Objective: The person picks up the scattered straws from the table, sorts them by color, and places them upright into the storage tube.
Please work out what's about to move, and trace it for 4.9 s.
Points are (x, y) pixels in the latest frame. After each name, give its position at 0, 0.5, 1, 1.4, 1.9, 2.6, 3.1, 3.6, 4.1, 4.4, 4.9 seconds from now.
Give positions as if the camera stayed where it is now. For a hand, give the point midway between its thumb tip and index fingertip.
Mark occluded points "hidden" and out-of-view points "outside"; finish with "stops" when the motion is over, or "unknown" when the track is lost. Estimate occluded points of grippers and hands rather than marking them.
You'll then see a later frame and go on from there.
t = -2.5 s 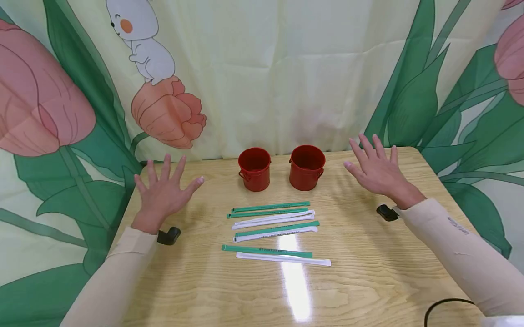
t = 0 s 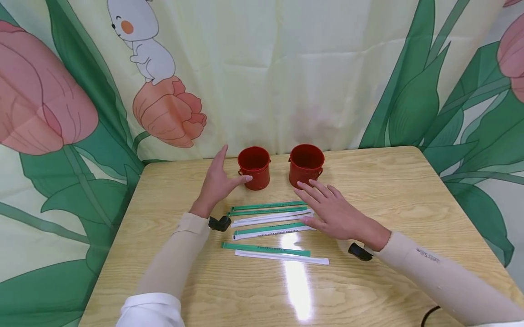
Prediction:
green wrapped straw: (270, 205) (270, 205) (270, 205) (270, 205) (270, 205) (270, 205) (270, 205) (271, 203) (268, 201) (269, 203) (283, 184)
left hand: (241, 160) (243, 153) (248, 151) stops
right hand: (301, 207) (293, 205) (292, 204) (291, 201) (293, 202) (304, 200) (301, 204) (304, 205) (297, 205) (303, 205) (314, 199)

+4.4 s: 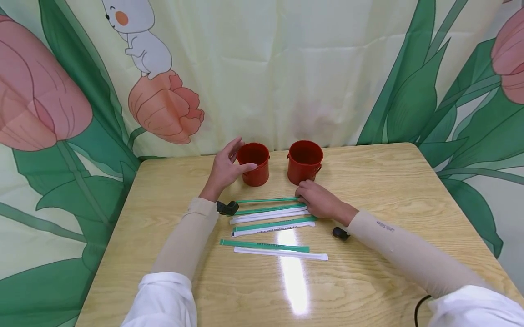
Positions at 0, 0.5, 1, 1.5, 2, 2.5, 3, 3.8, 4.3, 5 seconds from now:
green wrapped straw: (269, 200) (282, 180) (283, 166) (269, 147) (255, 121) (247, 115) (241, 142) stops
right hand: (302, 201) (313, 195) (299, 190) (282, 175) (265, 155) (254, 147) (257, 149) (294, 197) (294, 203) (292, 208)

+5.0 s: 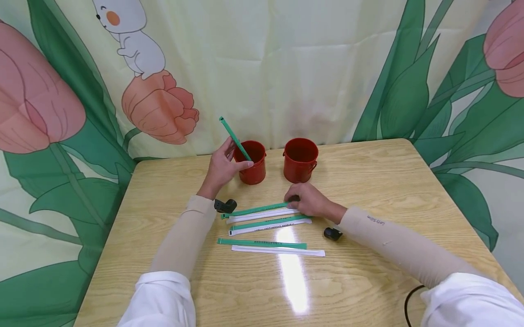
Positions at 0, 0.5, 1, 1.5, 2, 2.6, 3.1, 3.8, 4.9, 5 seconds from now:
green wrapped straw: (262, 209) (261, 203) (271, 191) (260, 165) (246, 140) (242, 116) (243, 119) (231, 159) stops
right hand: (288, 206) (292, 203) (303, 197) (287, 186) (268, 164) (256, 148) (252, 149) (253, 151) (295, 205) (297, 209)

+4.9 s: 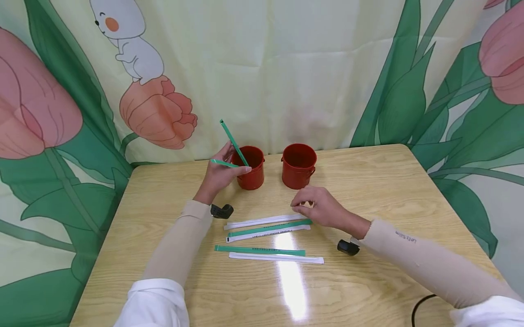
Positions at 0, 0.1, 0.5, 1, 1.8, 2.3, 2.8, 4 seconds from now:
green wrapped straw: (270, 228) (270, 228) (270, 228) (270, 228) (265, 226) (264, 203) (256, 168) (243, 124)
right hand: (294, 210) (296, 215) (299, 221) (293, 226) (296, 222) (296, 206) (282, 185) (251, 150)

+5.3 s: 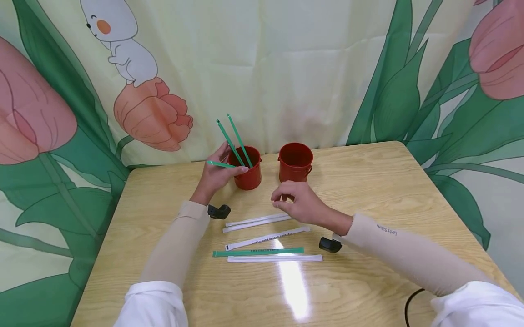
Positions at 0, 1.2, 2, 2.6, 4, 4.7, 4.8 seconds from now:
green wrapped straw with print: (259, 252) (256, 252) (254, 233) (250, 174) (247, 119) (246, 136) (244, 139)
right hand: (275, 205) (287, 252) (294, 232) (280, 196) (251, 149) (254, 154) (256, 154)

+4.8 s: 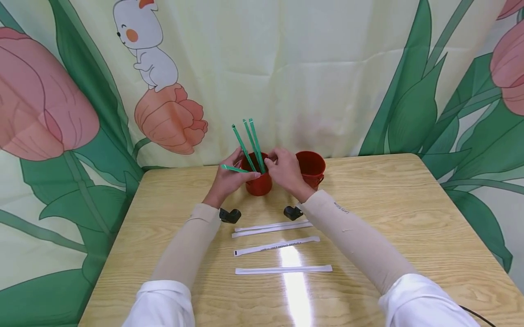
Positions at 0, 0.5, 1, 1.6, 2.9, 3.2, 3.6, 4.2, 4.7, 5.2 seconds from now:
white wrapped straw: (274, 230) (274, 230) (274, 230) (274, 230) (274, 230) (274, 230) (305, 228) (297, 234) (308, 228) (342, 199)
left hand: (253, 157) (249, 161) (245, 180) (259, 185) (304, 163) (305, 162) stops
right hand: (268, 160) (277, 171) (293, 189) (307, 203) (306, 222) (304, 228) (304, 229) (310, 228) (331, 224) (362, 199)

